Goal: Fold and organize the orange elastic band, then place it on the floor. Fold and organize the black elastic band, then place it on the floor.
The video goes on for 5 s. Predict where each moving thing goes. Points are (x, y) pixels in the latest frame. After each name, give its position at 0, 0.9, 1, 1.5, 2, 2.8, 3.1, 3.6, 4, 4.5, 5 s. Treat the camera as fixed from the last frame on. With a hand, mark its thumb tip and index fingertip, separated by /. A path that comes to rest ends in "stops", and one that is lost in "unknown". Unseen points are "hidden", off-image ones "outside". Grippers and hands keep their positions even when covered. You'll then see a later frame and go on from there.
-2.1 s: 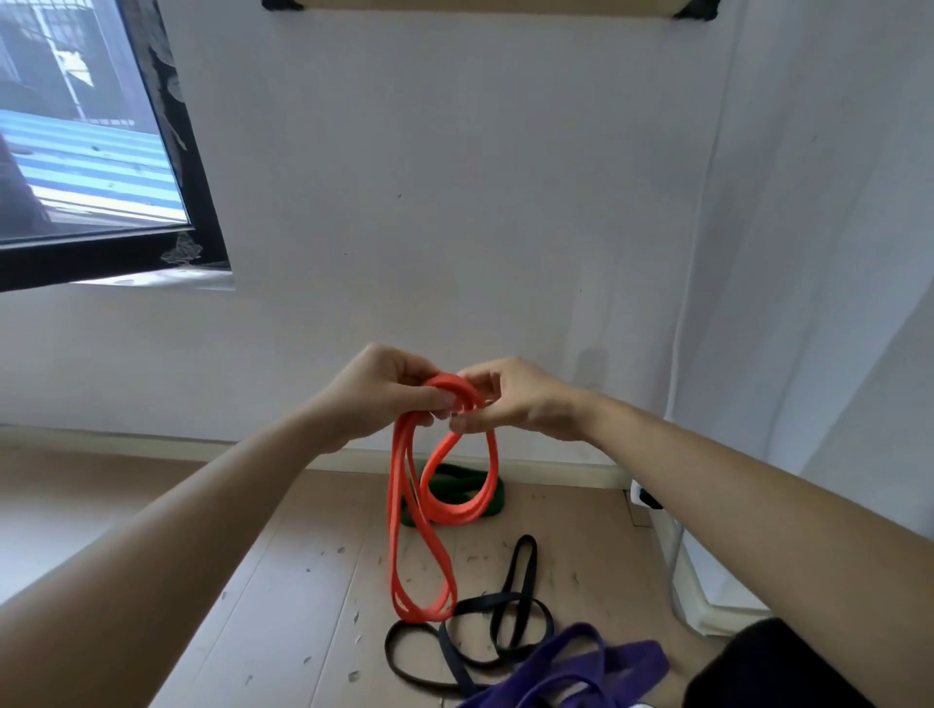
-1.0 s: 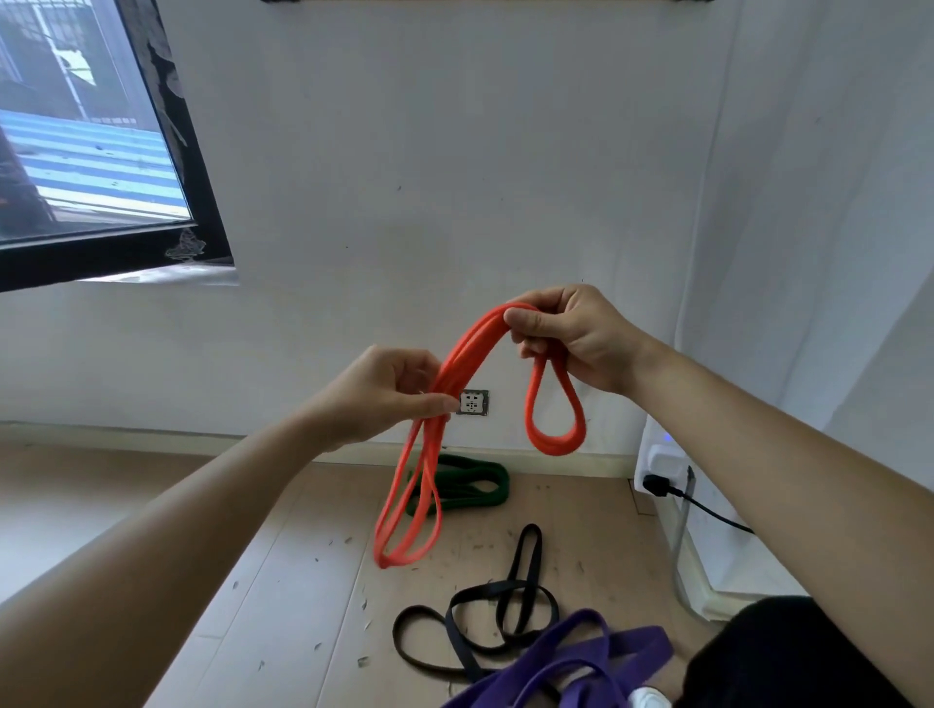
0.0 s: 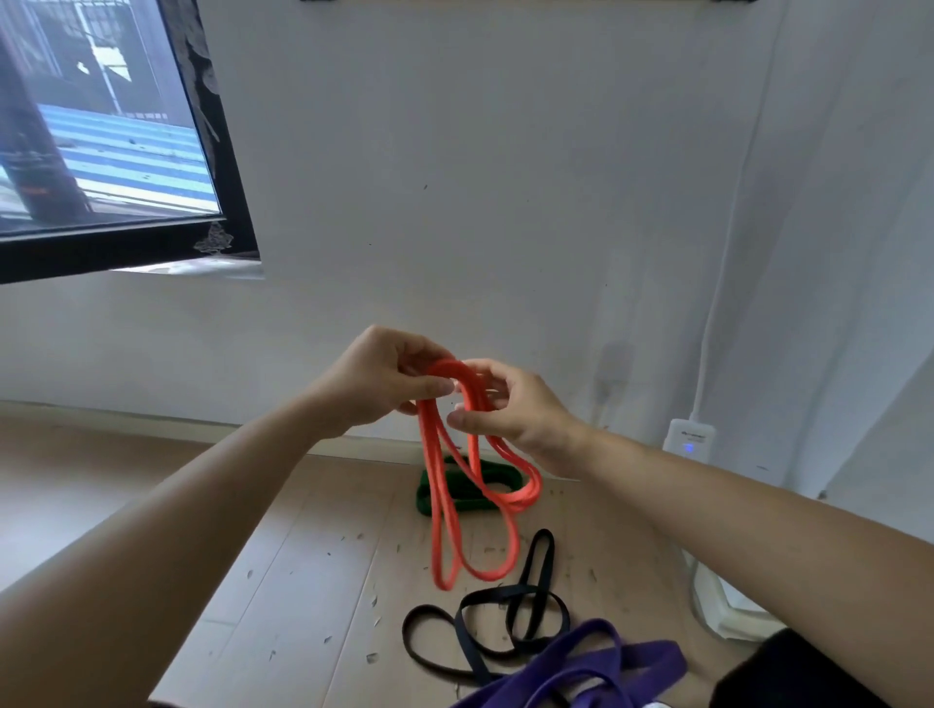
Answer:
orange elastic band: (467, 445) (473, 435) (476, 459) (454, 537) (447, 532) (464, 535) stops
black elastic band: (496, 610) (496, 610) (496, 610) (496, 610) (496, 610) (496, 610) (500, 632) (481, 653) (486, 583) (463, 546) (449, 475)
left hand: (449, 384)/(454, 364) (398, 410)/(395, 406) (400, 441)/(396, 440) (412, 544)/(411, 547) (415, 534)/(405, 528) (467, 681)/(477, 633) (448, 679)/(445, 669) (411, 646)/(420, 631) (403, 490)/(407, 494) (395, 408)/(393, 385) (392, 364)/(375, 357)
right hand: (447, 419)/(454, 374) (488, 466)/(468, 429) (494, 483)/(470, 448) (490, 538)/(475, 531) (470, 543)/(466, 510) (550, 645)/(531, 597) (551, 644)/(552, 642) (552, 665)/(541, 650) (531, 546)/(528, 530) (543, 405)/(533, 396) (496, 383)/(516, 380)

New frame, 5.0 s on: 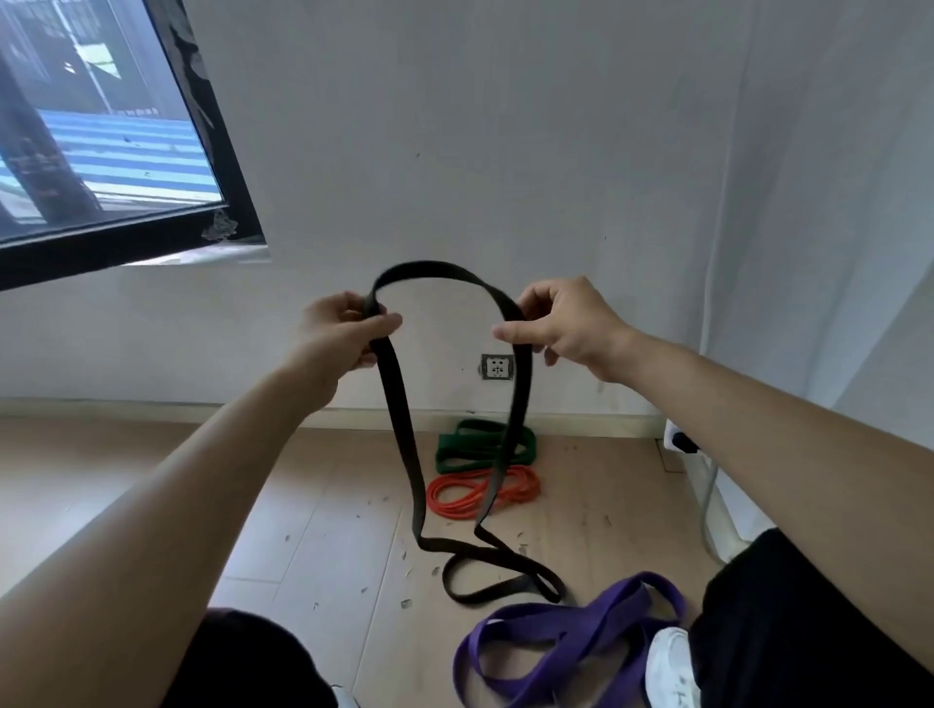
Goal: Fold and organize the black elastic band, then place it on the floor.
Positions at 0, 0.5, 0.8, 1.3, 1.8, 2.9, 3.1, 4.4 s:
black elastic band: (460, 423) (474, 448) (462, 435) (462, 424) (495, 422) (446, 443) (445, 404) (463, 389)
left hand: (398, 324)/(381, 318) (387, 357)/(394, 359) (381, 337)/(363, 337) (407, 344)/(401, 341) (506, 353)/(506, 345) (448, 340)/(465, 325) (440, 282)/(454, 267) (472, 403)/(475, 412)
right hand: (497, 334)/(516, 330) (526, 328)/(529, 326) (524, 339)/(530, 338) (513, 288)/(520, 292) (464, 285)/(484, 298) (538, 281)/(520, 289) (534, 261)/(528, 257) (578, 247)/(567, 264)

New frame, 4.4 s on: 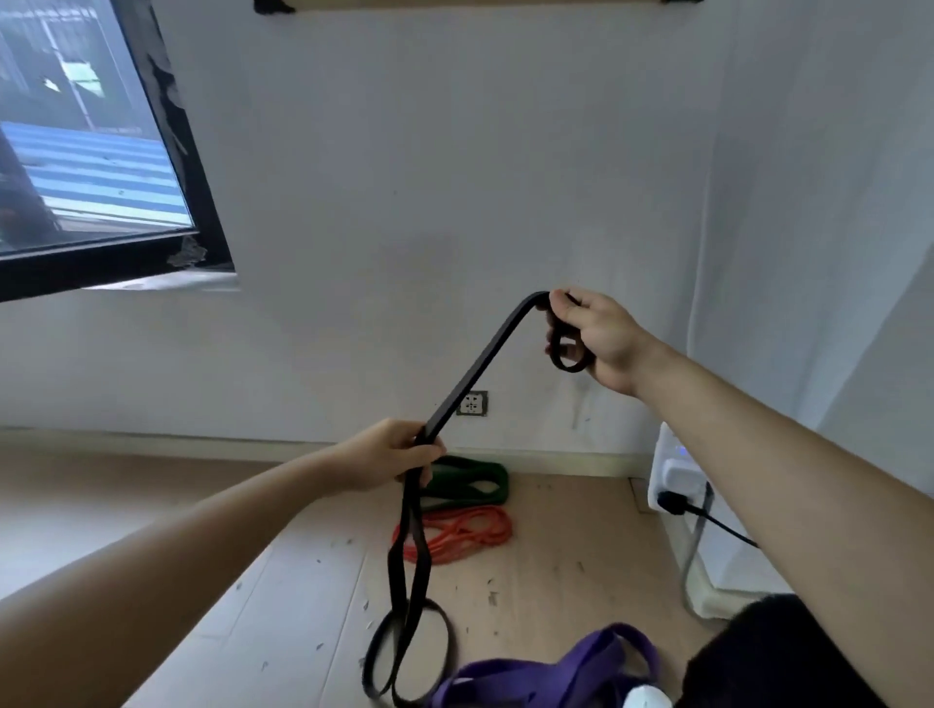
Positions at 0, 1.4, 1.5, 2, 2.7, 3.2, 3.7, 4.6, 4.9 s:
black elastic band: (430, 435) (441, 482) (445, 478) (468, 404) (440, 414) (444, 476) (474, 405) (458, 389) (472, 407)
left hand: (439, 451)/(442, 460) (446, 406)/(449, 403) (443, 414)/(443, 408) (452, 437)/(456, 448) (423, 372)/(436, 379) (447, 397)/(449, 397) (447, 413)/(455, 431) (432, 405)/(443, 374) (413, 389)/(437, 372)
right hand: (549, 294)/(537, 312) (455, 420)/(453, 416) (457, 400)/(454, 396) (514, 308)/(514, 309) (533, 438)/(515, 423) (455, 388)/(452, 390) (496, 317)/(489, 319) (529, 344)/(521, 352) (526, 418)/(523, 417)

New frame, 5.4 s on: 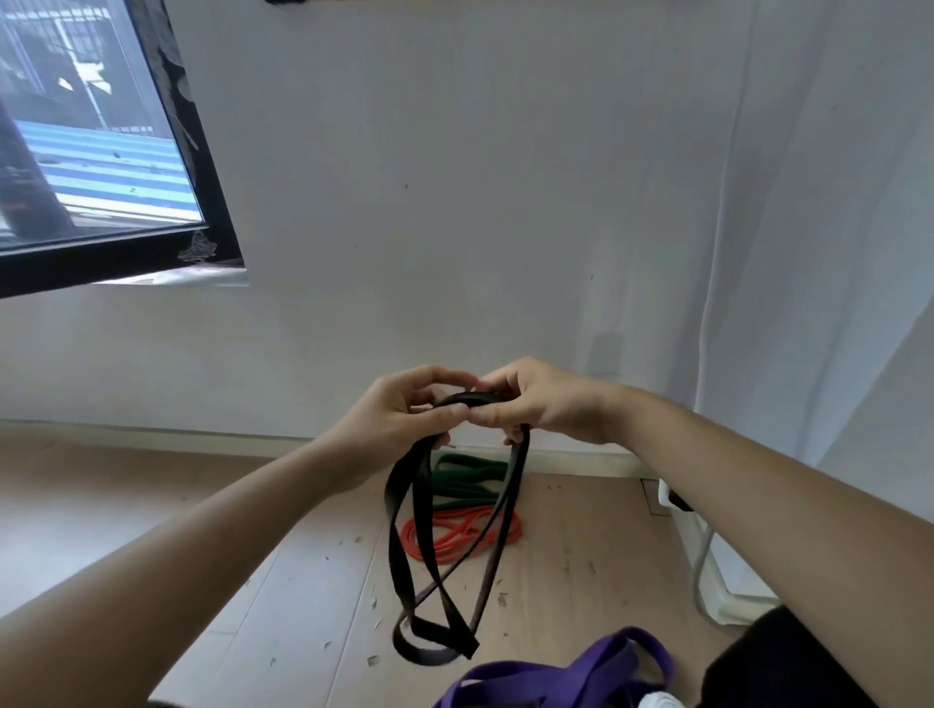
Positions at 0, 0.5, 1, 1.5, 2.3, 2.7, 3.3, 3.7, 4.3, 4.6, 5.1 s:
black elastic band: (455, 489) (475, 417) (475, 391) (487, 385) (488, 429) (485, 436) (498, 436) (476, 423) (487, 435) (511, 414) (538, 431)
left hand: (462, 409)/(476, 388) (469, 456)/(468, 470) (439, 399)/(450, 414) (424, 378)/(453, 364) (446, 389)/(463, 380) (448, 400)/(467, 384) (470, 414)/(486, 370) (442, 382)/(437, 371) (460, 412)/(457, 385) (435, 449)/(438, 449) (408, 511)/(420, 494)
right hand: (465, 416)/(461, 422) (495, 337)/(487, 348) (546, 365)/(541, 380) (542, 358)/(536, 376) (475, 371)/(476, 383) (477, 364)/(480, 377) (477, 360)/(484, 378) (486, 377)/(487, 388) (474, 363)/(476, 378) (520, 329)/(525, 342) (564, 323)/(566, 333)

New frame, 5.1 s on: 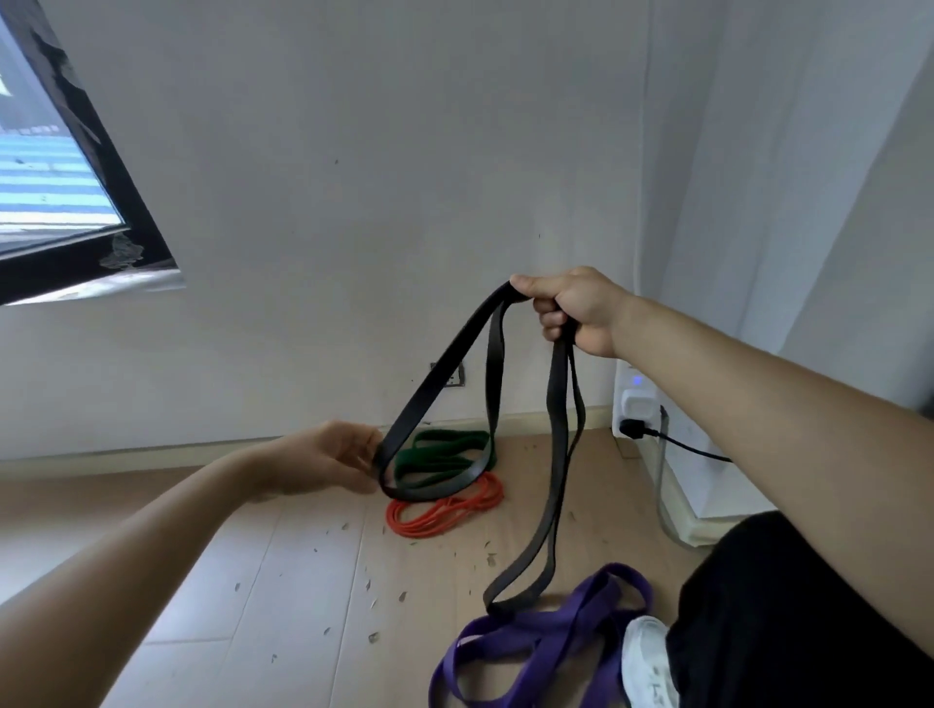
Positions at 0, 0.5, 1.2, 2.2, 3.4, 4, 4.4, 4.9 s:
black elastic band: (496, 394) (506, 376) (500, 382) (481, 392) (413, 405) (411, 364) (423, 411) (403, 453)
left hand: (377, 490)/(388, 472) (336, 453)/(339, 436) (259, 383)/(277, 378) (321, 491)/(332, 469) (322, 345)/(333, 346) (351, 402)/(363, 402) (377, 373)/(382, 360) (382, 371)/(388, 364)
right hand: (509, 284)/(514, 294) (539, 304)/(547, 317) (530, 360)/(528, 362) (506, 346)/(498, 346) (469, 406)/(468, 394) (438, 304)/(439, 303) (419, 336)/(422, 334) (411, 379)/(410, 367)

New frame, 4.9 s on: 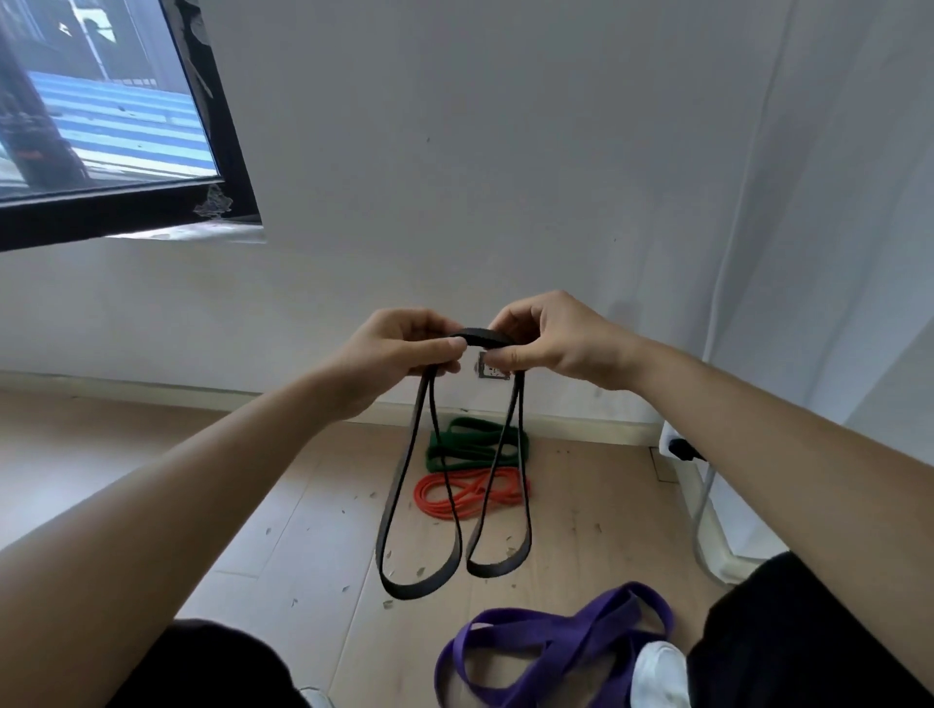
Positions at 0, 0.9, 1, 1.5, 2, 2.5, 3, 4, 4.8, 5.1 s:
black elastic band: (467, 431) (468, 424) (466, 423) (492, 397) (513, 423) (485, 412) (466, 382) (482, 392) (476, 396) (473, 396)
left hand: (460, 348)/(464, 342) (453, 300)/(458, 297) (442, 288)/(450, 287) (396, 278)/(407, 275) (439, 408)/(450, 386) (477, 359)/(471, 398) (405, 331)/(406, 378) (459, 392)/(462, 370) (448, 407)/(456, 387) (466, 387)/(463, 384)
right hand: (486, 360)/(485, 348) (445, 387)/(441, 368) (444, 381)/(443, 373) (470, 399)/(481, 396) (487, 398)/(494, 402) (488, 419)/(495, 411) (497, 404)/(492, 394) (485, 400)/(484, 390) (483, 404)/(484, 401) (483, 422)/(481, 399)

